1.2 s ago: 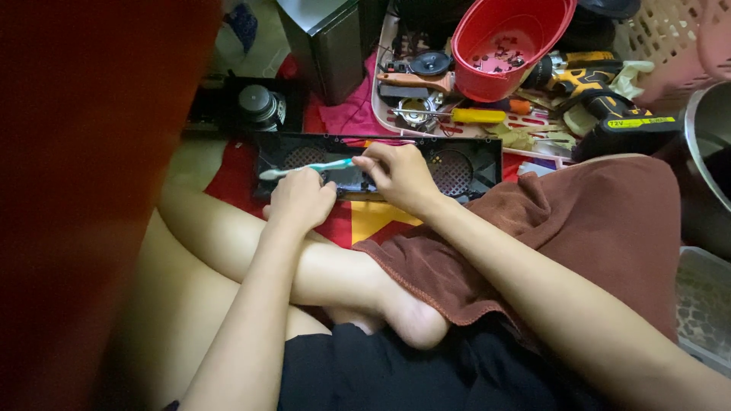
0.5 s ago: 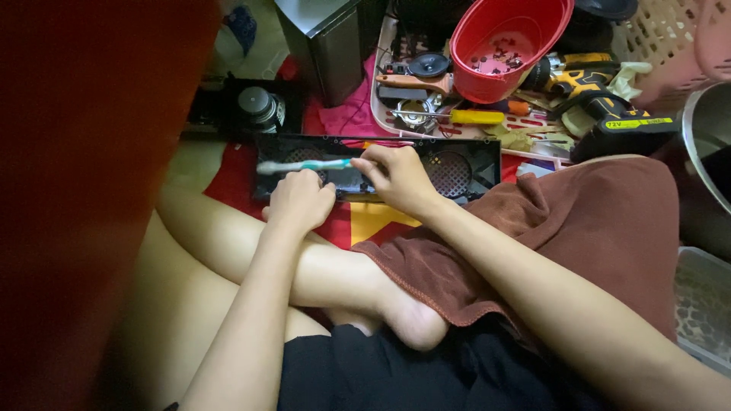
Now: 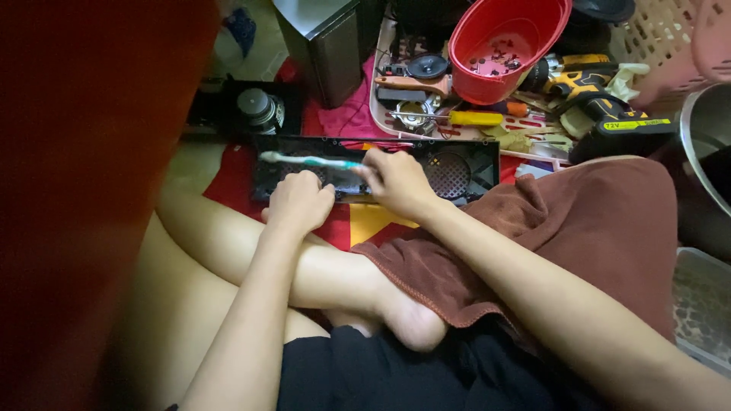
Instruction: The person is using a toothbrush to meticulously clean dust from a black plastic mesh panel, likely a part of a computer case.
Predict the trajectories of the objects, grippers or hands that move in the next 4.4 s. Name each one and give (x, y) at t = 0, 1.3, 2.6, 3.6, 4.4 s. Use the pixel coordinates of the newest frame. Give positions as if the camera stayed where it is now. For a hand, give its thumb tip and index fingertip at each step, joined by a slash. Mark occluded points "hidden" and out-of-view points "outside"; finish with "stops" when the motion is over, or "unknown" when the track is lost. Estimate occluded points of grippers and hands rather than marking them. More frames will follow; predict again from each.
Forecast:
white and teal toothbrush: (329, 163) (327, 168) (330, 171) (329, 179) (335, 166)
right hand: (361, 174)/(367, 174) (358, 178)/(360, 180) (360, 182)/(365, 183) (360, 187)/(363, 189) (367, 177)/(368, 179)

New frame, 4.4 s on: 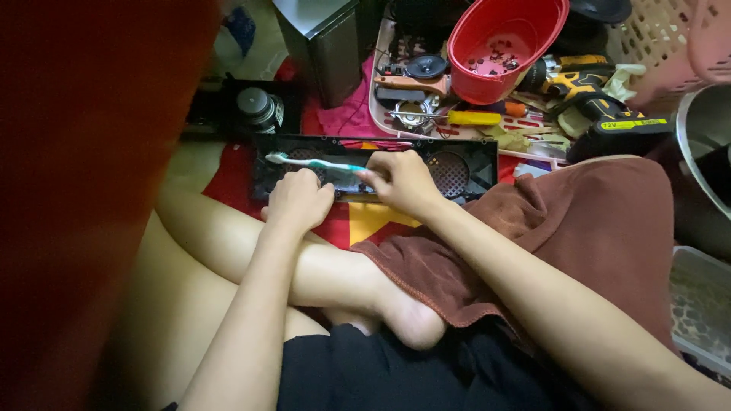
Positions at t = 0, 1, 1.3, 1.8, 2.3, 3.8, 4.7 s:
white and teal toothbrush: (333, 166) (325, 181) (326, 181) (335, 166) (331, 175) (376, 161) (409, 161)
right hand: (365, 177)/(367, 178) (361, 186)/(360, 184) (362, 187)/(360, 185) (366, 175)/(367, 174) (365, 182)/(366, 179) (406, 165)/(412, 162) (441, 147)/(453, 150)

